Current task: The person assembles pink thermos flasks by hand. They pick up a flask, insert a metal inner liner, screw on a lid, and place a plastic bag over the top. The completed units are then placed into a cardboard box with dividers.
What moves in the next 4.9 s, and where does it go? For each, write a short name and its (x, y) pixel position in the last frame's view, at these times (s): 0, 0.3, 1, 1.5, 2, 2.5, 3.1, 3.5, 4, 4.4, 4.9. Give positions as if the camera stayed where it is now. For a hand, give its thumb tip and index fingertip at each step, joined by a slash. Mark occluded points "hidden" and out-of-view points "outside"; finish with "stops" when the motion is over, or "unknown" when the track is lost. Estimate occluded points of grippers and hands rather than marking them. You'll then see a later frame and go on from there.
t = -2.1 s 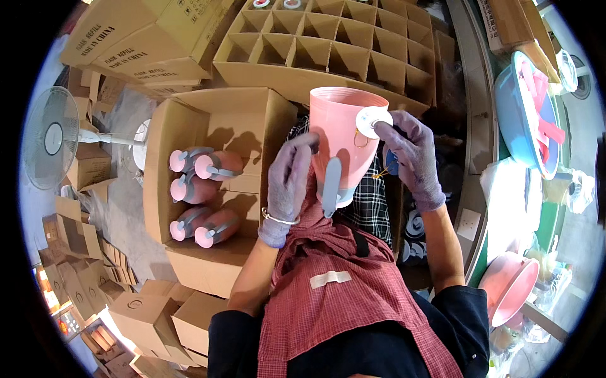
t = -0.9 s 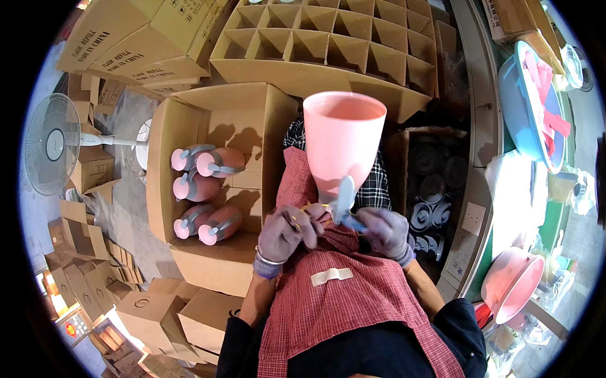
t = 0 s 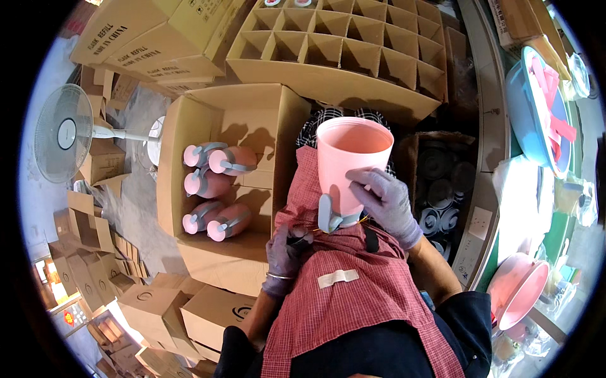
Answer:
pink flask with gray handle: (350, 170) (352, 168) (355, 183) (357, 170) (348, 168) (353, 163) (347, 148) (351, 152) (354, 174) (347, 178) (328, 190)
shiny silver flask liner: (303, 3) (303, 3) (303, 3) (303, 3) (303, 3) (303, 3) (302, 9) outside (346, 102) (356, 142) (328, 156)
left hand: (297, 231)/(301, 236) (284, 216)/(285, 216) (335, 150)/(343, 145) (327, 126)/(338, 133) (304, 121)/(326, 128) (323, 120)/(340, 134) (325, 131)/(343, 142) (291, 52)/(315, 55) (314, 66)/(338, 68) (345, 160)/(367, 131) (332, 165)/(343, 145)
right hand: (356, 190)/(352, 177) (359, 175)/(355, 164) (554, 219)/(556, 214) (552, 197)/(550, 197) (584, 198)/(581, 202) (484, 98)/(485, 97) (299, 13)/(294, 6) outside (391, 147)/(384, 104) (411, 196)/(413, 187) (399, 241)/(403, 241)

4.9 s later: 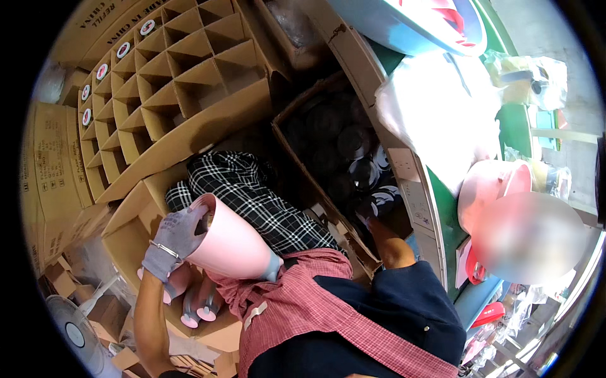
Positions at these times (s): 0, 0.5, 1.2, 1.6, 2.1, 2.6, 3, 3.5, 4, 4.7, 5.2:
pink flask with gray handle: (230, 244) (227, 237) (202, 274) (225, 247) (236, 244) (283, 237) (280, 241) (255, 214) (264, 218) (263, 220) (256, 242)
shiny silver flask liner: (204, 222) (201, 222) (179, 249) hidden hidden hidden hidden hidden hidden hidden hidden
round gray screw-on flask base: hidden (339, 160) (165, 154) (208, 200) (222, 204) (328, 199) (319, 215) (318, 174) (327, 185) (321, 181) (285, 229)
left hand: (208, 232)/(207, 204) (190, 191)/(181, 174) (170, 216)/(140, 174) (191, 230)/(189, 206) (210, 240)/(197, 214) (226, 247)/(231, 238) (232, 234)/(240, 230) (221, 251)/(213, 241) (217, 247)/(211, 238) (222, 259)/(213, 249) (204, 234)/(214, 233)
right hand: (351, 204)/(356, 200) (350, 173)/(353, 173) (152, 190)/(141, 163) (182, 183)/(182, 179) (205, 205)/(192, 198) (308, 195)/(293, 173) (299, 238)/(268, 197) (300, 158)/(276, 153) (302, 170)/(283, 156) (297, 174)/(276, 157) (302, 299)/(234, 245)

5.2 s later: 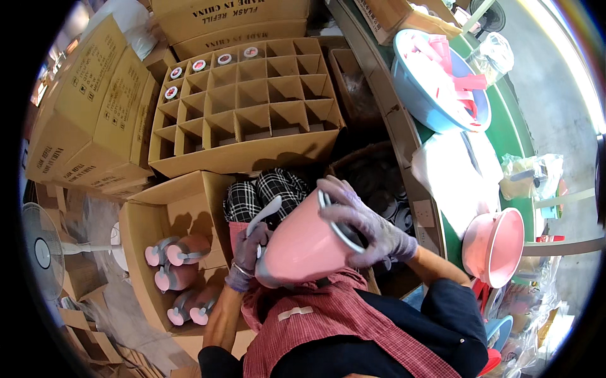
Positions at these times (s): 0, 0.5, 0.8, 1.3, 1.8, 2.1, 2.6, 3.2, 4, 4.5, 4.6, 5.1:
pink flask with gray handle: (305, 242) (294, 232) (280, 267) (271, 231) (272, 233) (279, 236) stops
round gray screw-on flask base: (343, 223) (326, 212) (316, 249) (303, 199) (267, 195) (274, 200) stops
clear plastic bag: hidden hidden hidden hidden (454, 176) (446, 173) (454, 170) (300, 146) (286, 176) (284, 176) (285, 178) (292, 207)
left hand: (258, 227)/(265, 231) (241, 224)/(247, 228) (252, 232)/(258, 236) (225, 246)/(226, 236) (222, 247)/(226, 238) (228, 212)/(237, 202) (254, 175)/(261, 171) (239, 148)/(245, 143) (245, 196)/(251, 191) (247, 206)/(251, 205) (242, 199)/(245, 194) (244, 272)/(242, 259)
right hand: (350, 269)/(320, 208) (341, 215)/(331, 195) (322, 254)/(317, 237) (341, 216)/(341, 201) (495, 182)/(498, 181) (459, 157)/(467, 164) (441, 141)/(441, 145) (308, 146)/(311, 147) (314, 191)/(318, 189) (314, 202)/(316, 196) (315, 202)/(316, 199) (311, 272)/(306, 269)

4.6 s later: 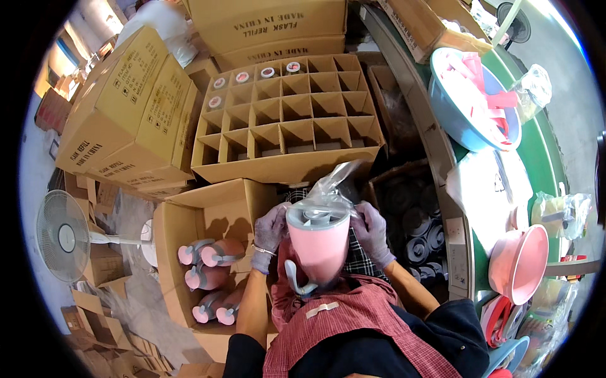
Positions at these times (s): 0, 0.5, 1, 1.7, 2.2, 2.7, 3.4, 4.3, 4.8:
pink flask with gray handle: (318, 246) (316, 245) (300, 212) (555, 167) hidden hidden (553, 202) stops
clear plastic bag: (327, 192) (331, 220) (287, 217) (557, 162) hidden hidden (556, 201) stops
pink flask with gray handle: (223, 252) (223, 252) (223, 252) (223, 252) (223, 252) (219, 246) (313, 214) (336, 214) (316, 237)
shiny silver flask liner: (293, 68) (293, 68) (293, 68) (293, 68) (293, 68) (293, 68) (293, 68) (294, 70) (284, 56)
left hand: (283, 210)/(286, 205) (280, 279)/(278, 266) (264, 260)/(249, 241) (236, 242)/(231, 235) (225, 265)/(207, 267) (212, 274)/(216, 270) (290, 228)/(272, 209) (292, 206)/(283, 191) (291, 176)/(300, 165)
right hand: (355, 216)/(355, 213) (344, 283)/(339, 280) (267, 323)/(249, 310) (561, 171)/(565, 165) (528, 152)/(535, 142) (370, 173)/(353, 142) (325, 180)/(333, 185) (294, 73)/(290, 64) (292, 53)/(287, 40)

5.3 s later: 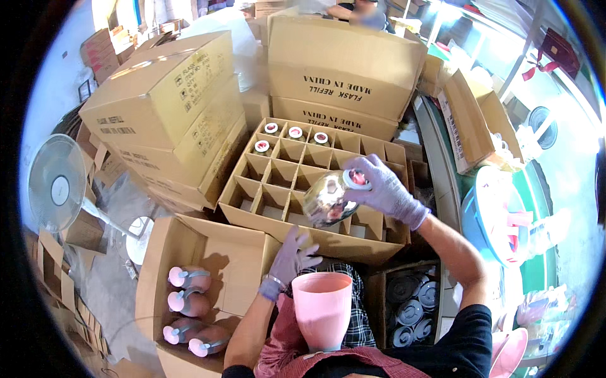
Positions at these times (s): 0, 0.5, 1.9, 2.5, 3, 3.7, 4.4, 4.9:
pink flask with gray handle: (323, 310) (323, 310) (316, 318) (327, 319) (348, 321) (331, 325) (350, 331) (356, 342)
shiny silver flask liner: (331, 197) (317, 239) (314, 291) (329, 298) (346, 296) hidden hidden hidden
round gray screw-on flask base: hidden hidden hidden hidden (386, 261) (328, 286) (364, 312) (393, 336)
left hand: (290, 235)/(304, 231) (284, 231)/(321, 230) (309, 294)/(320, 284) (324, 291)/(329, 282) (379, 279)/(382, 258) (316, 294)/(323, 281) (305, 288)/(310, 276) (315, 335)/(312, 328)
right hand: (349, 195)/(349, 169) (335, 245)/(323, 220) (390, 334)/(391, 333) (403, 304)/(398, 302) (400, 279)/(405, 262) (363, 258)/(352, 257) (367, 308)/(357, 288) (392, 329)/(380, 312)

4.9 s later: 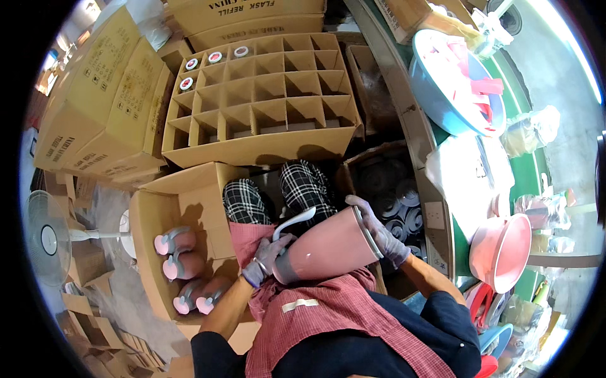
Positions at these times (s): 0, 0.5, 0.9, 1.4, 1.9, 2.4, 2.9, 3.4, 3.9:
pink flask with gray handle: (329, 247) (317, 228) (320, 225) (320, 235) (322, 234) (319, 219) (292, 214) (299, 231) (301, 231)
round gray screw-on flask base: (367, 232) (364, 215) (368, 213) (359, 213) (364, 221) (366, 205) (304, 175) (270, 186) (272, 186)
left hand: (292, 250)/(289, 243) (275, 224)/(275, 220) (276, 215)/(279, 214) (279, 219)/(282, 218) (270, 219)/(279, 221) (274, 216)/(269, 210) (254, 234)/(260, 229) (263, 240)/(267, 235) (259, 236)/(263, 230)
right hand: (361, 224)/(346, 207) (352, 211)/(353, 182) (367, 196)/(363, 171) (364, 235)/(348, 193) (392, 270)/(352, 189) (362, 194)/(350, 171) (481, 222)/(482, 215) (499, 231)/(501, 234) (503, 232)/(504, 230)

